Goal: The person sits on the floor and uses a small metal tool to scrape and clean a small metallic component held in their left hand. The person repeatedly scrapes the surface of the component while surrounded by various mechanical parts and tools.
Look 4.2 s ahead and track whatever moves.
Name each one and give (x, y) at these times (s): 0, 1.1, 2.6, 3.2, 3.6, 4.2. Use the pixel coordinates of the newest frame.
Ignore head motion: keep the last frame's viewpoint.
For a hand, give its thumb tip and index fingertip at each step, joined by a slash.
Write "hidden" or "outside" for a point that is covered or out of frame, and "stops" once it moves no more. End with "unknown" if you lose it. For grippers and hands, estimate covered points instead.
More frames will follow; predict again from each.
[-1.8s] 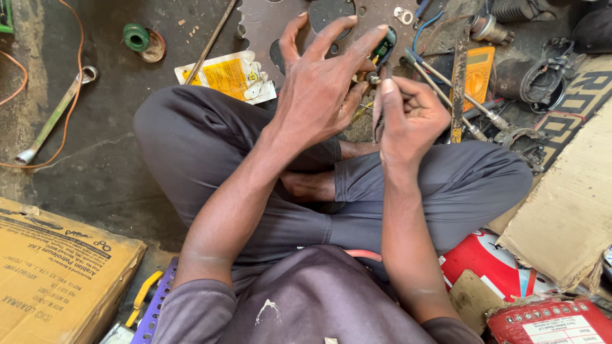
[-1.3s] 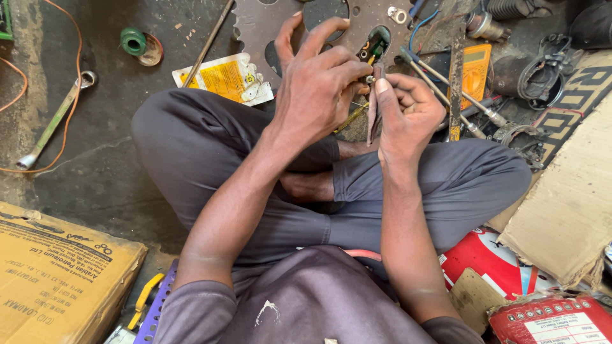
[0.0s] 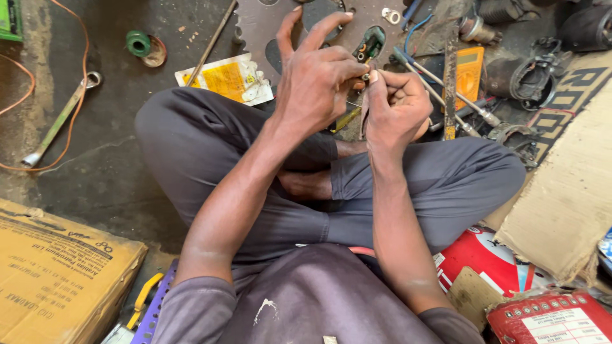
small metal contact bolt: (366, 76) (365, 89) (360, 93) (375, 81) (370, 77) (373, 72)
folded brown sandpaper strip: (365, 109) (360, 122) (360, 122) (366, 107) (383, 113) (366, 99)
left hand: (356, 79)/(366, 68) (352, 75)/(366, 75) (346, 105)/(354, 96) (360, 88)/(379, 78) (349, 88)/(366, 76) (353, 78)/(369, 70)
right hand: (376, 78)/(378, 82) (375, 68)/(379, 70) (377, 88)/(380, 99) (382, 87)/(384, 94) (403, 87)/(402, 93) (379, 76)/(379, 80)

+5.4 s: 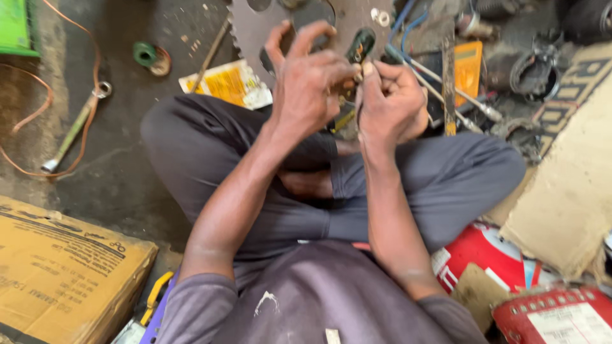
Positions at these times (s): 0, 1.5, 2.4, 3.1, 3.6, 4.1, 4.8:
left hand: (341, 87)/(356, 75) (340, 87)/(353, 77) (343, 88)/(350, 81) (347, 86)/(352, 83) (342, 79)/(358, 69) (345, 84)/(357, 74) (344, 74)/(362, 38)
right hand: (365, 82)/(367, 84) (365, 78)/(366, 82) (368, 76)/(370, 80) (372, 62)/(379, 69) (364, 79)/(366, 83) (364, 78)/(363, 81) (377, 69)/(377, 72)

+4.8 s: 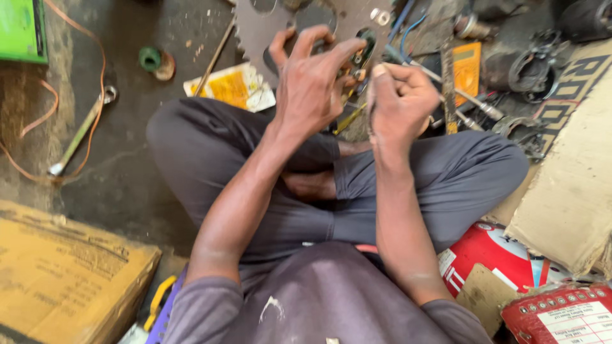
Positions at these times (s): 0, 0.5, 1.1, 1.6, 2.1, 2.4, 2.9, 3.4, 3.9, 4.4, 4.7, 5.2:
small metal contact bolt: (360, 74) (361, 70) (352, 75) (381, 117) (363, 105) (363, 88) (353, 78) (351, 71) (356, 78) stops
folded brown sandpaper strip: (370, 103) (364, 97) (391, 123) (388, 163) (393, 132) (393, 105) (414, 89) (461, 85) (421, 96) (367, 104) (364, 103) (385, 83)
left hand: (345, 72)/(362, 36) (350, 74)/(363, 44) (345, 91)/(339, 63) (378, 128)/(373, 98) (374, 122)/(371, 84) (361, 99)/(363, 68) (347, 85)/(347, 71) (347, 81)/(347, 60) (350, 89)/(355, 72) (347, 88)/(352, 71) stops
right hand: (378, 67)/(378, 70) (373, 69)/(376, 72) (404, 98)/(407, 95) (404, 141)/(402, 137) (392, 101)/(389, 99) (390, 74)/(387, 74) (419, 58)/(417, 57) (476, 54)/(477, 52) (432, 61)/(431, 62) (368, 78)/(370, 76) (367, 79)/(370, 76) (392, 79)/(397, 62)

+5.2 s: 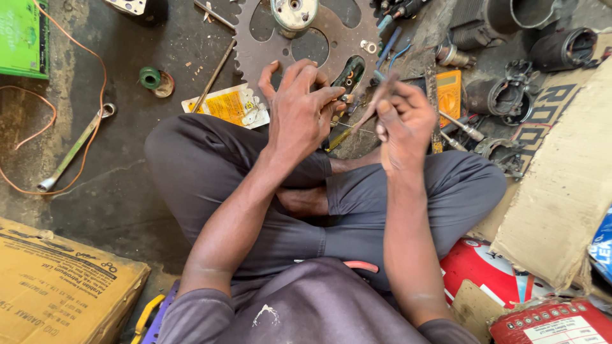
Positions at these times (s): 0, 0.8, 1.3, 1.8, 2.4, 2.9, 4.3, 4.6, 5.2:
folded brown sandpaper strip: (375, 103) (364, 115) (370, 125) (360, 119) (372, 118) (357, 125) (357, 126) (355, 132) (352, 135)
right hand: (382, 100)/(386, 84) (358, 118)/(369, 95) (370, 106)/(370, 98) (363, 103)/(362, 94) (383, 101)/(374, 93) (357, 102)/(358, 90) (355, 94)/(356, 81) stops

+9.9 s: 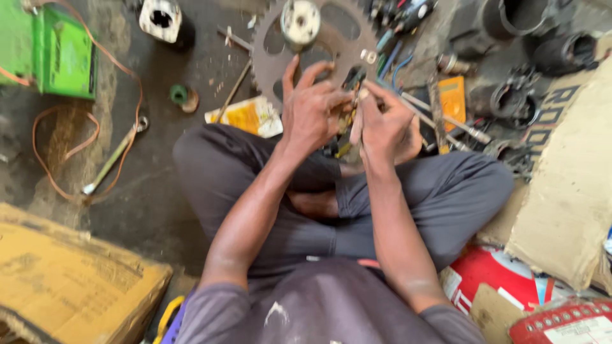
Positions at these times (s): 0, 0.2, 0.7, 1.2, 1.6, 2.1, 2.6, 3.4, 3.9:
folded brown sandpaper strip: (358, 120) (365, 130) (355, 127) (365, 121) (358, 125) (350, 134) (366, 135) (360, 123) (366, 115)
right hand: (364, 102)/(361, 93) (370, 100)/(369, 91) (359, 106)/(356, 97) (359, 93)/(357, 88) (358, 102)/(355, 97) (359, 101)/(362, 95) (377, 108)/(377, 99) (365, 108)/(364, 96) (375, 105)/(373, 97)

